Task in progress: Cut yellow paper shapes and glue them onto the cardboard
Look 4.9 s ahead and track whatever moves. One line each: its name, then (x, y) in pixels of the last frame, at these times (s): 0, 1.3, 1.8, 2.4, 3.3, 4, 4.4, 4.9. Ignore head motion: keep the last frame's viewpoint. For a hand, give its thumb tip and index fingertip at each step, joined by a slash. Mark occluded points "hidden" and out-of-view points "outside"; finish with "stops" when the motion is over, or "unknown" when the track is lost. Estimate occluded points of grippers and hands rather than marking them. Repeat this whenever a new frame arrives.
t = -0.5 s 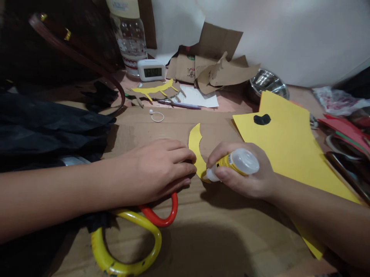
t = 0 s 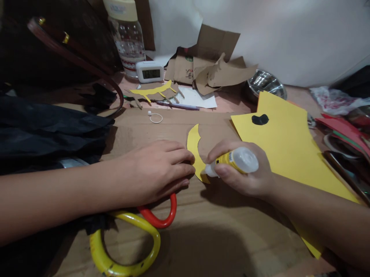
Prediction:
right hand: (208, 168)/(212, 170) (212, 158)/(214, 163) (209, 162)/(214, 167) (206, 155)/(213, 161) (207, 157)/(213, 164) (208, 157)/(213, 163) (207, 160)/(214, 166) (205, 166)/(211, 169)

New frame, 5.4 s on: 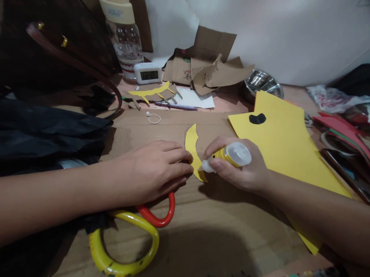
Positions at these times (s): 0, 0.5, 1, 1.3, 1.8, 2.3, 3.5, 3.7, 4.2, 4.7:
glue bottle with yellow label: (227, 158) (226, 154) (239, 135) (237, 130) (229, 140) (228, 142) (221, 143) stops
curved yellow paper cutout: (193, 153) (193, 153) (195, 179) (198, 185) (202, 194) (199, 195) (205, 194) stops
left hand: (189, 178)/(194, 174) (187, 173)/(190, 166) (189, 188)/(194, 184) (192, 205)/(199, 179) (193, 222)/(201, 179) (193, 225)/(200, 180) stops
right hand: (203, 161)/(207, 164) (205, 157)/(209, 159) (233, 121)/(221, 135) (232, 117)/(221, 132) (213, 135)/(214, 145) (209, 140)/(212, 147) (200, 141)/(206, 148) (200, 141)/(206, 149) (199, 142)/(205, 150) (201, 141)/(206, 146)

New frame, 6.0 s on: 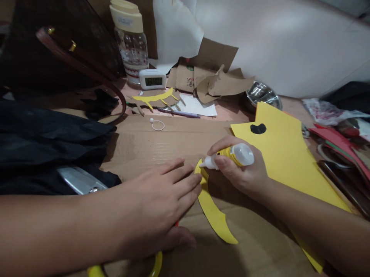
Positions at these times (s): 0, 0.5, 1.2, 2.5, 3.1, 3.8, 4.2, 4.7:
glue bottle with yellow label: (229, 157) (229, 156) (233, 155) (232, 156) (237, 154) (229, 153) (238, 155) (231, 152)
right hand: (207, 156)/(211, 159) (208, 153)/(212, 157) (213, 153)/(215, 156) (213, 154)/(216, 156) (216, 151)/(217, 152) (210, 150)/(213, 153) (219, 151)/(220, 153) (212, 148)/(216, 153)

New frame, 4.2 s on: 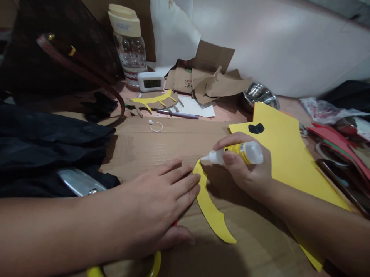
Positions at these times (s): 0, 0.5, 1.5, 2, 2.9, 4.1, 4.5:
glue bottle with yellow label: (234, 155) (228, 152) (223, 145) (224, 145) (235, 146) (231, 147) (225, 154)
right hand: (216, 151)/(217, 153) (209, 148)/(213, 153) (214, 134)/(214, 147) (214, 135)/(212, 146) (228, 136)/(219, 146) (221, 139)/(216, 148) (209, 147)/(212, 156)

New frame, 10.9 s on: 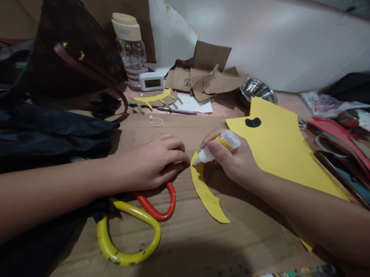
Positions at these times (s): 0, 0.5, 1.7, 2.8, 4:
left hand: (183, 167)/(190, 166) (192, 207)/(195, 187) (192, 206)/(193, 189) (191, 206)/(191, 189) (191, 205)/(194, 185)
right hand: (203, 142)/(204, 149) (201, 142)/(202, 149) (196, 150)/(197, 151) (195, 147)/(200, 149) (195, 151)/(200, 152)

